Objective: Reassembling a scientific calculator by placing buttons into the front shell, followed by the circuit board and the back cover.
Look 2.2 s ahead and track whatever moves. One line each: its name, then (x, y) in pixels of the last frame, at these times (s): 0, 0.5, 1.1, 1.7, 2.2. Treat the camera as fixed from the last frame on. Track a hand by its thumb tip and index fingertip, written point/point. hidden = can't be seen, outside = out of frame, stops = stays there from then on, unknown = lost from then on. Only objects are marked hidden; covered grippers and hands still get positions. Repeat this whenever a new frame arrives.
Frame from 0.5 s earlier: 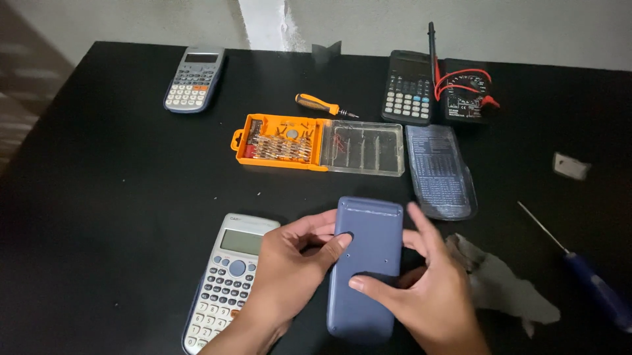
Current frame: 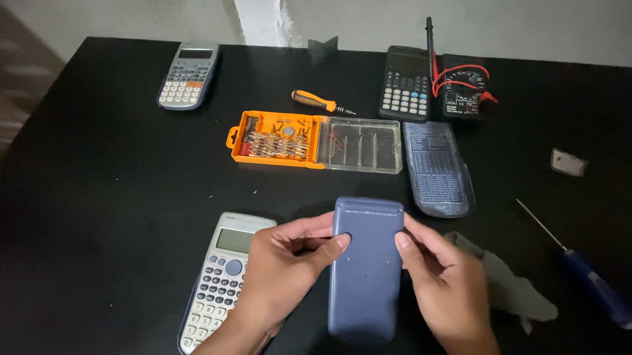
calculator with blue back cover: (366, 269) (368, 270) (374, 281) (381, 275) (391, 269)
left hand: (347, 242)/(344, 215) (341, 237)/(339, 218) (347, 245)/(347, 231) (388, 300)/(397, 261) (390, 305)/(402, 277)
right hand: (398, 241)/(403, 217) (401, 245)/(406, 228) (403, 242)/(392, 236) (414, 231)/(397, 226) (431, 220)/(416, 227)

